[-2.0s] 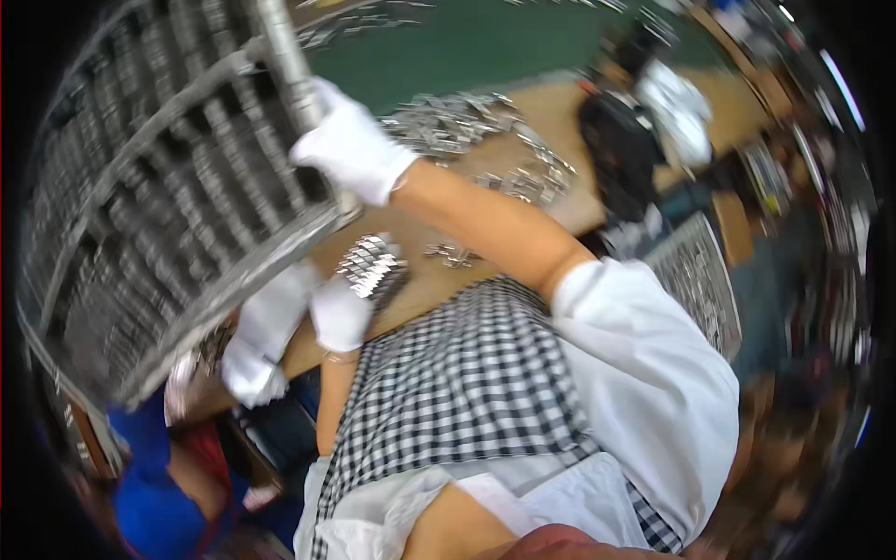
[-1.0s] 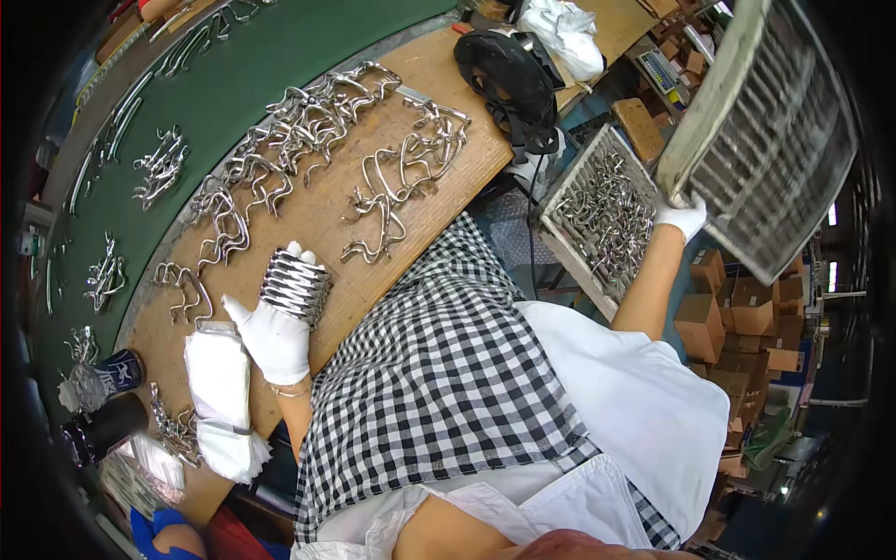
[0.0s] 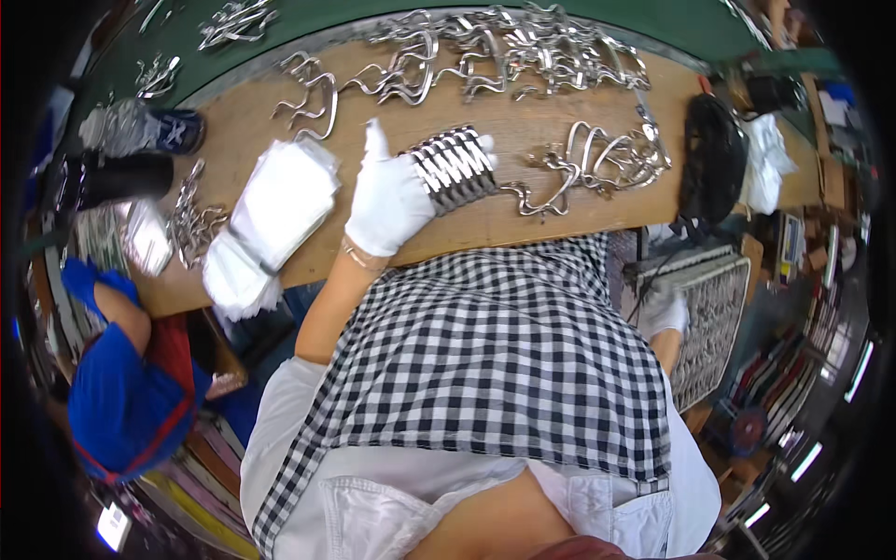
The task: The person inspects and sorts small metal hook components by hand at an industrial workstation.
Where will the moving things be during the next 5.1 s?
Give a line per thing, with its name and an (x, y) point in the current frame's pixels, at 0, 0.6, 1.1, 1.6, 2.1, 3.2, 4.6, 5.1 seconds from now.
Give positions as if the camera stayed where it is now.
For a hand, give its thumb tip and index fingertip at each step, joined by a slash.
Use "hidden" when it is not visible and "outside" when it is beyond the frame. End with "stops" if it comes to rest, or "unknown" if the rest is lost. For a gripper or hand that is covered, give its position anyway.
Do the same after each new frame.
gray slatted tray: (696, 329) (709, 311) stops
bunch of metal hooks: (451, 169) (446, 165) (435, 168) (446, 171) (439, 174) (418, 173) (426, 178) (425, 176)
small tangle of metal hooks: (640, 151) (640, 151) (640, 151) (640, 151) (640, 151) (640, 151) (630, 131) (668, 125)
left hand: (409, 136)/(462, 136) (363, 120)/(462, 123) (362, 140)/(455, 130) (408, 158)/(459, 141) (402, 144)/(450, 143) (400, 145)/(425, 127) (410, 153)/(433, 137) (409, 151)/(431, 135)
right hand: (669, 266)/(664, 268) (478, 158)/(482, 134) (469, 166)/(462, 154) (445, 189)/(468, 192) (444, 206)/(466, 211) (719, 310)/(721, 327) (642, 133)/(650, 127) (665, 115)/(666, 115)

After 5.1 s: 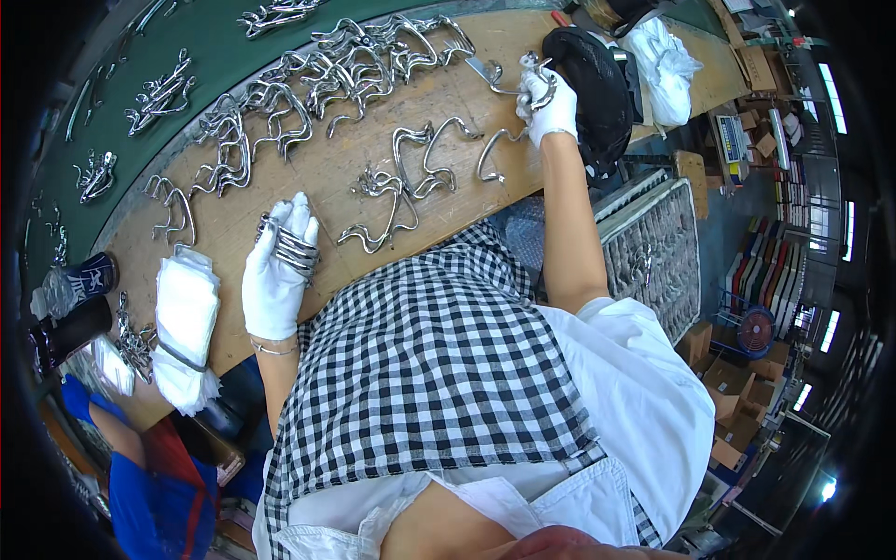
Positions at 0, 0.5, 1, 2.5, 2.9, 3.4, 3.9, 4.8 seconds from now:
small tangle of metal hooks: (529, 84) (673, 169) (646, 260) hidden hidden hidden hidden hidden
few loose metal hooks: (448, 154) (448, 154) (448, 154) (646, 265) hidden hidden hidden hidden
pair of metal hooks: (379, 210) (379, 210) (379, 210) (379, 210) (379, 210) (339, 222) (346, 224) (655, 264)
right hand: (525, 75)/(526, 74) (683, 166)/(682, 162) (670, 252)/(672, 264) (653, 281)/(657, 279) (577, 168)/(585, 146) (342, 198)/(343, 192) (349, 219)/(353, 191) (648, 242)/(653, 237)

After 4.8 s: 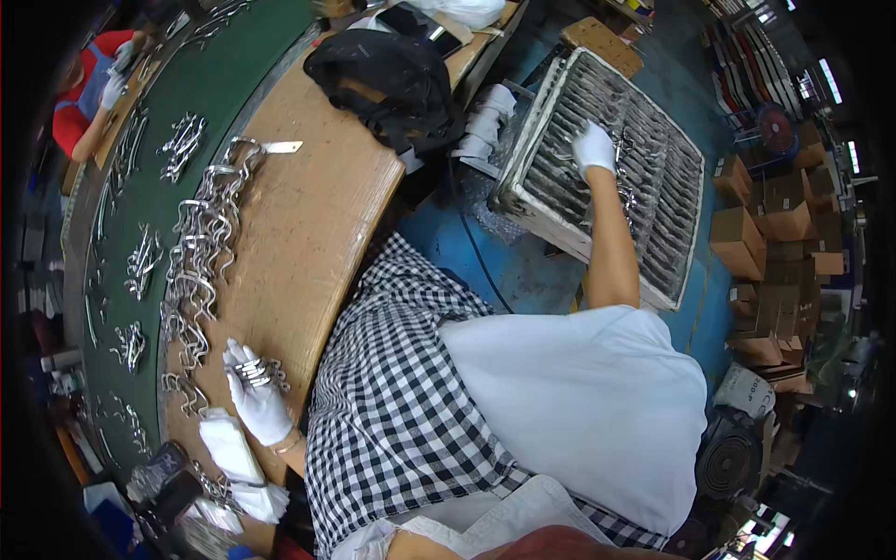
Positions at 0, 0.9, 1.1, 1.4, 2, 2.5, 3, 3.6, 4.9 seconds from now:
bunch of metal hooks: (258, 372) (262, 233) (244, 135) (269, 119) (318, 115) stops
bunch of metal hooks: (182, 146) (182, 146) (182, 146) (185, 133) (195, 134) (168, 162) (223, 235) (325, 317) (329, 289)
left hand: (247, 368)/(235, 347) (309, 246)/(306, 216) (235, 202)/(232, 179) (197, 153)/(191, 136) (213, 142)/(202, 139) (189, 186)/(180, 187) (206, 250)/(224, 243) (309, 302)/(326, 315) (291, 327)/(300, 328)
right hand: (580, 136)/(583, 127) (281, 222)/(272, 238) (276, 123)/(269, 131) (289, 106)/(287, 108) (201, 109)/(200, 108) (171, 119)/(173, 114) (248, 219)/(234, 187) (304, 290)/(274, 280) (316, 254)/(297, 254)

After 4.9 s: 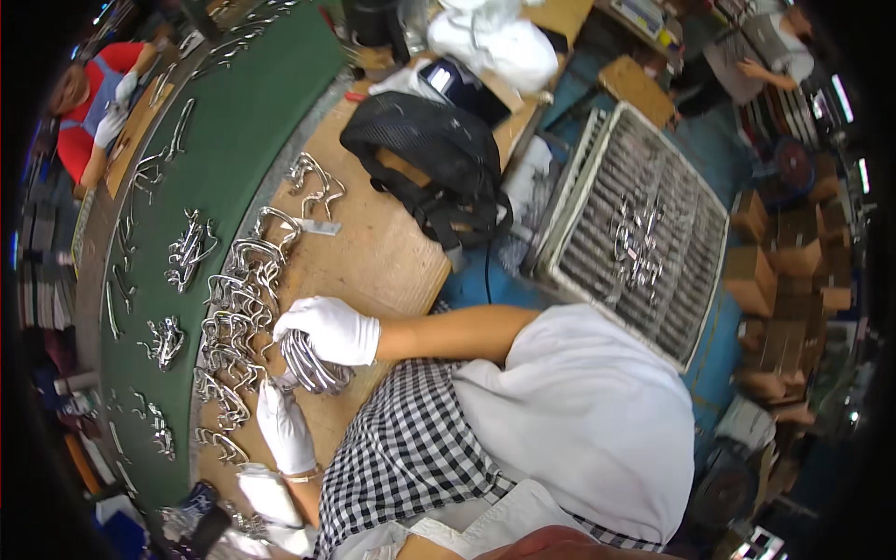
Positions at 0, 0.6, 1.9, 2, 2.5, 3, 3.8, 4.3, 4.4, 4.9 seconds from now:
bunch of metal hooks: (311, 361) (323, 360) (308, 394) (304, 383) (330, 359) (311, 369) (261, 347) (258, 296) (257, 289) (233, 149)
left hand: (283, 387)/(290, 385) (313, 351)/(322, 331) (311, 356)/(317, 347) (298, 359)/(306, 347) (292, 349)/(322, 330) (274, 346)/(311, 336) (258, 346)/(270, 304) (293, 309)/(265, 293) (287, 303)/(260, 291) (219, 250)/(207, 233)
right hand: (299, 339)/(285, 337) (329, 317)/(306, 318) (329, 402)/(315, 410) (322, 359)/(305, 362) (337, 308)/(312, 324) (314, 364)/(292, 348) (306, 295)/(321, 345) (265, 267)/(256, 274) (264, 261)/(256, 266) (235, 142)/(232, 134)

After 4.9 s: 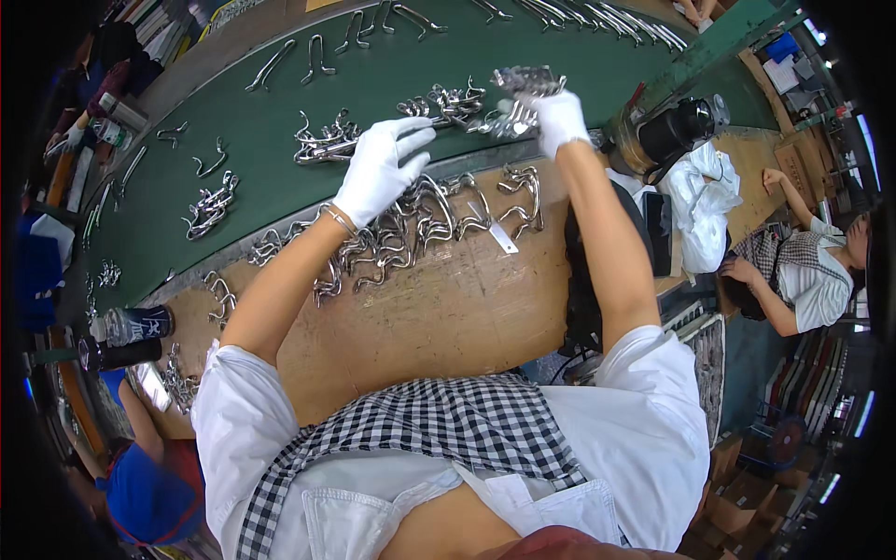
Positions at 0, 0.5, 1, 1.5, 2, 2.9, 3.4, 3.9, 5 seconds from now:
bunch of metal hooks: (521, 199) (521, 199) (521, 199) (521, 199) (520, 195) (519, 189) (503, 169) (536, 76) (571, 105)
bunch of metal hooks: (518, 102) (580, 93) (584, 90) (584, 90) (584, 90) (584, 90) hidden hidden hidden
bunch of metal hooks: (445, 105) (483, 107) (478, 105) (423, 83) (401, 187) (435, 324) (432, 321) (423, 315) (421, 322)
left hand: (424, 157)/(431, 133) (483, 129)/(485, 97) (495, 114)/(478, 100) (406, 45)/(421, 65) (391, 185)/(408, 191) (444, 335)/(442, 334) (438, 327)/(437, 325) (425, 318)/(431, 317) (425, 314)/(429, 318)
right hand: (517, 95)/(517, 85) (587, 86)/(592, 88) (529, 128)/(524, 123) (485, 119)/(474, 114) (478, 225)/(483, 214) (487, 239)/(501, 196) (508, 183)/(504, 173) (537, 91)/(535, 72) (439, 316)/(420, 299)

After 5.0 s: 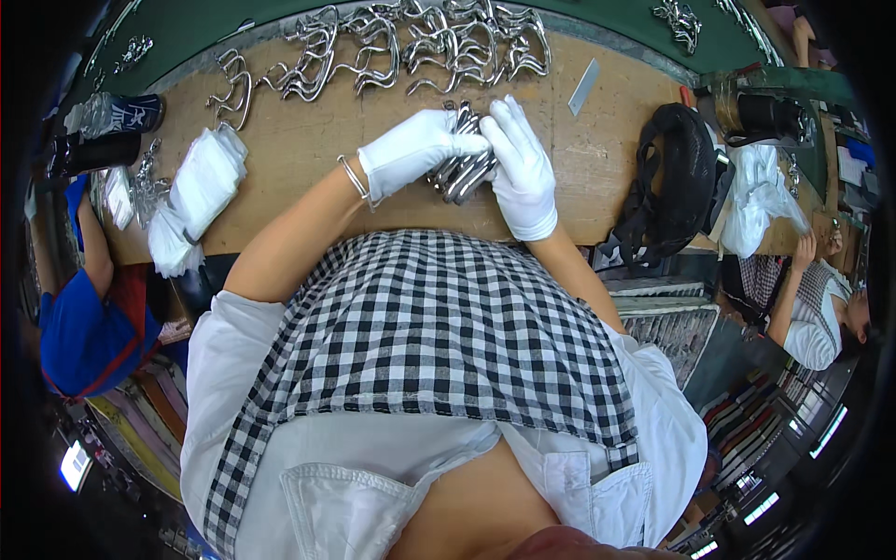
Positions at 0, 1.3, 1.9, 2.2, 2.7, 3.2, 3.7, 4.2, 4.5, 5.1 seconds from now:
bunch of metal hooks: (463, 157) (460, 159) (461, 167) (469, 162) (490, 125) (493, 136) (502, 141) (508, 138) (533, 141) (697, 84)
left hand: (488, 139)/(486, 149) (468, 166)/(465, 161) (429, 96)/(476, 147) (412, 78)/(499, 134) (426, 47)/(527, 103) (480, 175)/(490, 140) (483, 186)/(498, 150) (488, 171)/(508, 131) (511, 172)/(539, 127) (620, 12)/outside
right hand: (494, 152)/(488, 120) (503, 155)/(506, 117) (481, 145)/(466, 118) (515, 135)/(498, 93) (536, 126)/(451, 141) (504, 128)/(489, 103) (513, 126)/(509, 102) (531, 125)/(529, 90) (556, 130)/(566, 102) (718, 80)/(722, 57)

